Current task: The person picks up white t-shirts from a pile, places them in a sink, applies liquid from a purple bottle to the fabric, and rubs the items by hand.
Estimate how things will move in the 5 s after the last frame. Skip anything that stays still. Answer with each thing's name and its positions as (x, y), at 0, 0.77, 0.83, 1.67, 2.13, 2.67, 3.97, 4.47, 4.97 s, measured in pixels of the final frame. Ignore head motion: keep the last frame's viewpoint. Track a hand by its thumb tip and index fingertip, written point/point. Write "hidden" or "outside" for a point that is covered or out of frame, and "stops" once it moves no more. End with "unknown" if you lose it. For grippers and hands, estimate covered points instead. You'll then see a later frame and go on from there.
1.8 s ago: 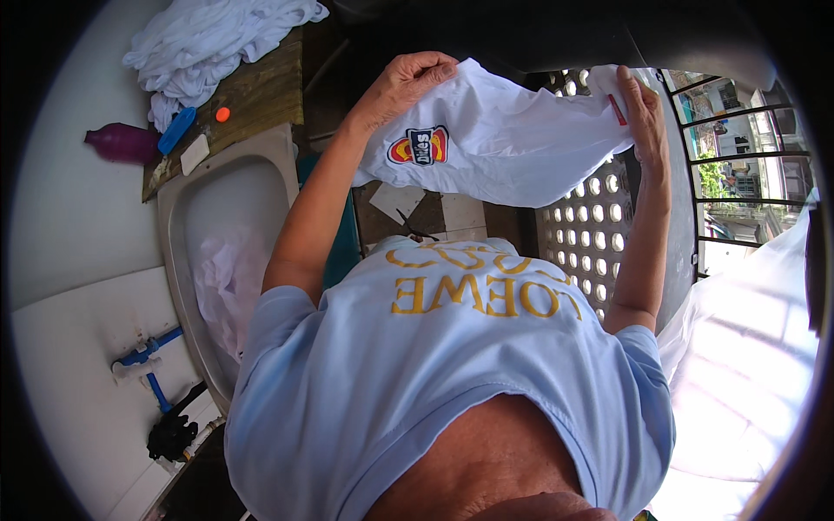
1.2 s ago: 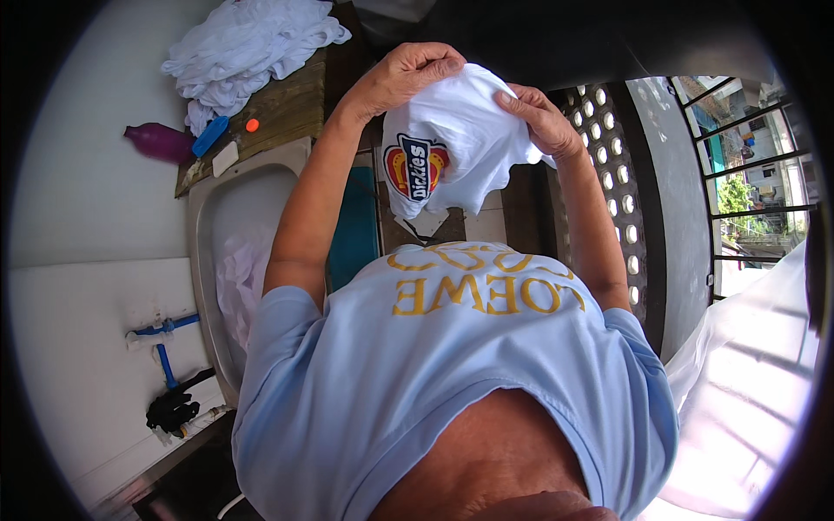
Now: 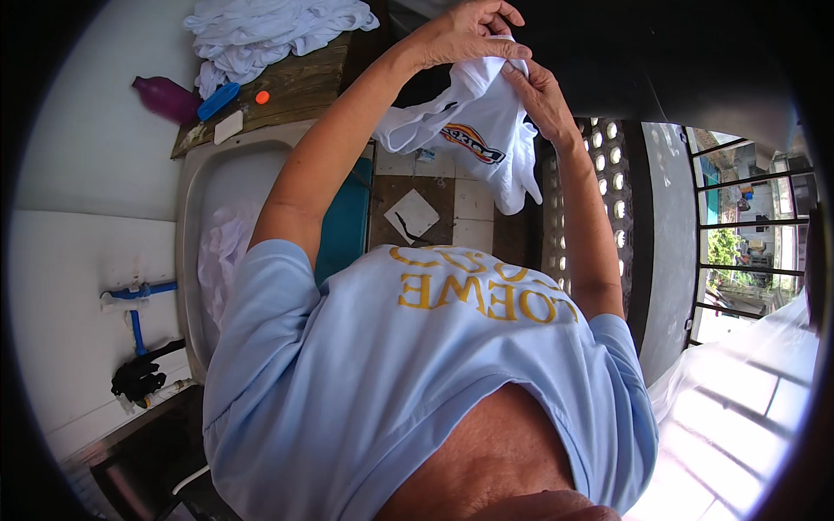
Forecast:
white t-shirt with logo: (476, 124) (446, 110) (444, 110) (465, 130) (349, 63) hidden (243, 250) (227, 265) (246, 271)
purple bottle: (167, 99) (167, 99) (167, 99) (167, 99) (167, 99) (167, 99) (167, 99) (107, 196) (128, 213)
left hand: (513, 63)/(512, 41) (343, 51)/(343, 58) (333, 55)/(329, 62) outside unknown
right hand: (506, 68)/(495, 66) (538, 12)/(529, 16) (536, 6)/(524, 10) (495, 100)/(472, 75) (342, 87)/(321, 90) (256, 140)/(243, 132) (187, 104)/(186, 74) (171, 116)/(163, 93) (189, 168)/(167, 158)

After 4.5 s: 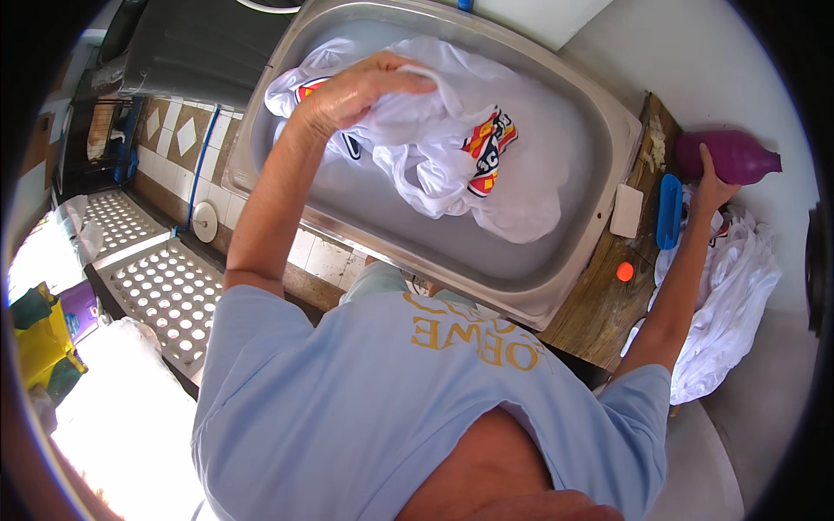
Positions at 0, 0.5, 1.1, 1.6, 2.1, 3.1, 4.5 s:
white t-shirt with logo: (443, 150) (434, 142) (407, 122) (408, 131) (415, 152) (409, 147) (422, 158)
purple bottle: (727, 156) (653, 114) (452, 78) (463, 98) (474, 117) (435, 82) (436, 101)
left hand: (426, 84)/(439, 90) (369, 80)/(390, 86) (342, 70)/(376, 77) (346, 89)/(374, 93) (368, 118)/(380, 114) (379, 93)/(401, 77) (397, 105)/(414, 97)
right hand: (702, 143)/(734, 154) (622, 150)/(660, 128) (495, 140)/(524, 66) (492, 157)/(523, 87) (501, 166)/(519, 95) (509, 128)/(498, 62) (521, 144)/(499, 81)

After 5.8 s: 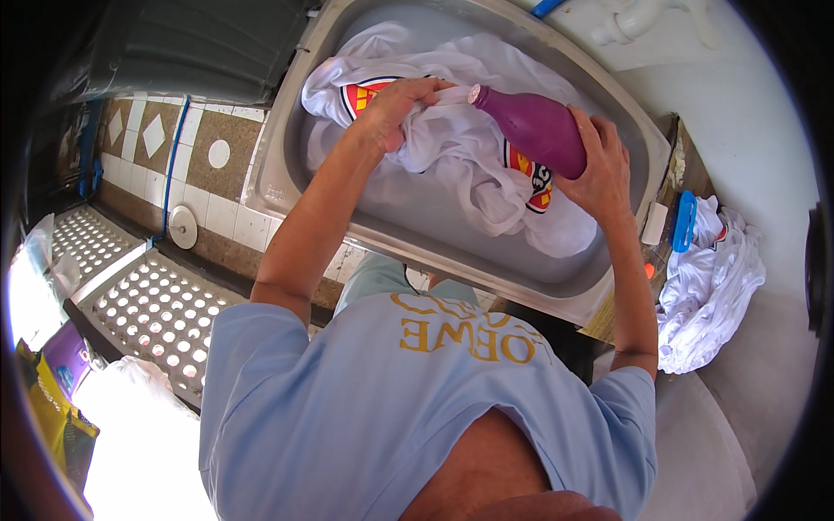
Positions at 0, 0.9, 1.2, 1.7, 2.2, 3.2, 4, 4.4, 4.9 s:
white t-shirt with logo: (480, 167) (498, 149) (493, 158) (485, 132) (473, 120) (505, 136) (521, 140) stops
purple bottle: (537, 129) (743, 193) (732, 185) stops
white t-shirt with logo: hidden hidden hidden hidden hidden (728, 312) (722, 309) (737, 346) (686, 472)
left hand: (436, 97)/(457, 90) (408, 99)/(418, 78) (407, 96)/(413, 78) (397, 49)/(404, 33) (371, 53)/(365, 29) (517, 130)/(511, 131) (583, 202)/(591, 197) (599, 222)/(606, 223) (630, 396)/(653, 403)
right hand: (563, 166)/(574, 108) (726, 174)/(749, 197) (714, 175)/(735, 203) (505, 176)/(542, 134) (579, 148)/(586, 134) (603, 194)/(599, 180) (743, 299)/(745, 298) (756, 402)/(758, 394) unknown

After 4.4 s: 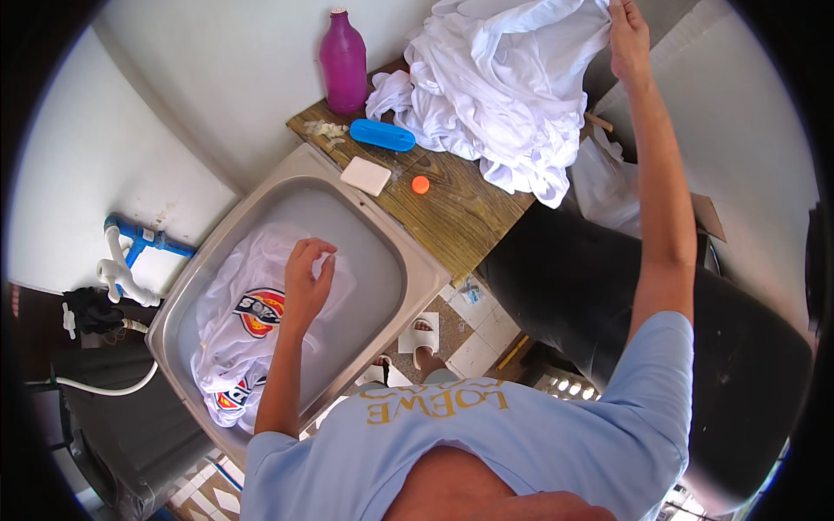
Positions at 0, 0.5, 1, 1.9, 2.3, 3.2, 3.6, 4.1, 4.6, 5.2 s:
white t-shirt with logo: (534, 46) (700, 139) (580, 430) (546, 441) (525, 385) (537, 432) (511, 435) (504, 428) (509, 410) (455, 395)
left hand: (332, 258)/(334, 250) (512, 265)/(524, 233) (571, 400)/(580, 369) (603, 398)/(605, 391) (613, 262)/(613, 252) (522, 457)/(520, 435) (557, 398)/(554, 381) (514, 384)/(510, 374) (489, 393)/(498, 378) (446, 377)/(450, 355)

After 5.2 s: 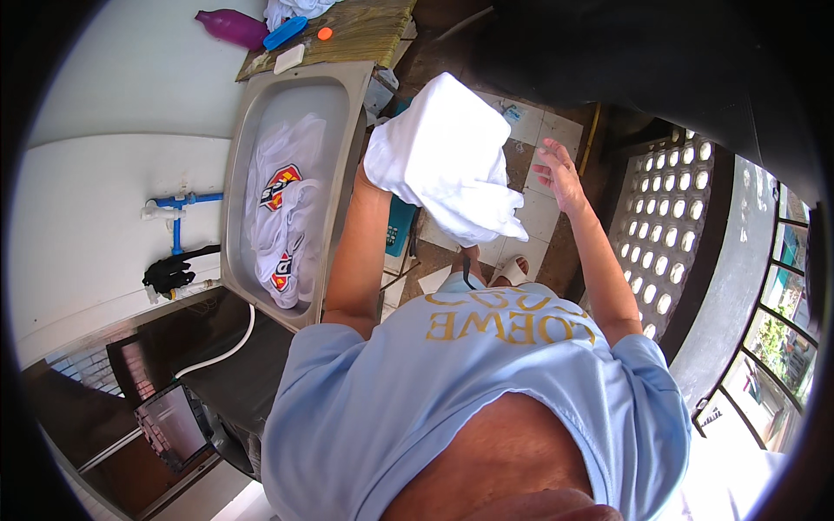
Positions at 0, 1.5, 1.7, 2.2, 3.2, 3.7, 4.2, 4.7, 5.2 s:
white t-shirt with logo: (450, 156) (386, 132) (419, 172) (408, 206) (406, 292) (426, 204) (380, 154) (372, 100) (399, 56)
left hand: (428, 141)/(421, 122) (241, 118)/(246, 101) (324, 158)/(332, 142) (260, 237)/(279, 211) (284, 300)/(307, 273) (360, 208)/(382, 185) (367, 178)/(385, 133) (329, 81)/(339, 60) (355, 63)/(370, 65)
right hand: (542, 149)/(543, 141) (541, 77)/(541, 65) (497, 242)/(487, 240) (547, 229)/(537, 194) (506, 323)/(496, 314) (524, 202)/(520, 174) (415, 108)/(402, 88) (380, 34)/(379, 29) outside/(383, 0)

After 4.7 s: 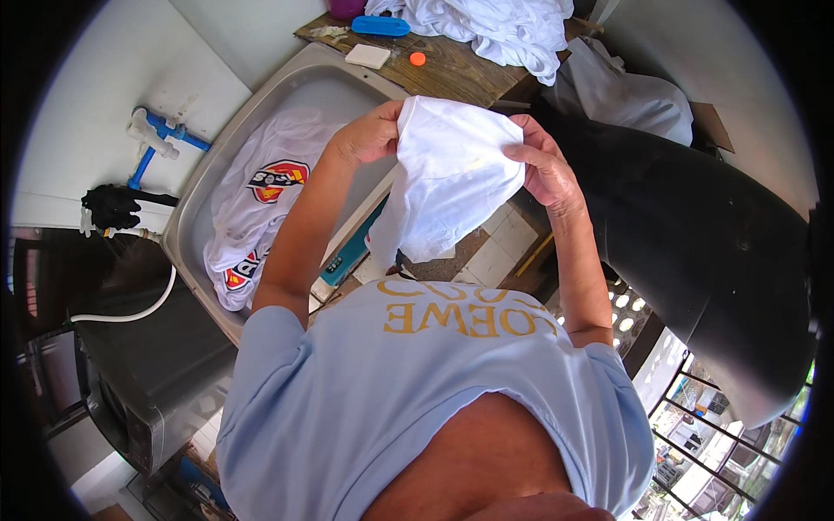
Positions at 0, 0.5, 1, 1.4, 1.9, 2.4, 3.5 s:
white t-shirt with logo: (450, 176) (488, 149) (499, 119) (490, 94) (366, 77) (258, 83) (307, 143)
left hand: (418, 126)/(434, 109) (444, 122)/(450, 130) (468, 65)/(476, 69) (445, 8)/(445, 22) unknown
right hand: (509, 137)/(505, 127) (533, 94)/(516, 95) (569, 63)/(564, 60) (577, 28)/(573, 27) unknown

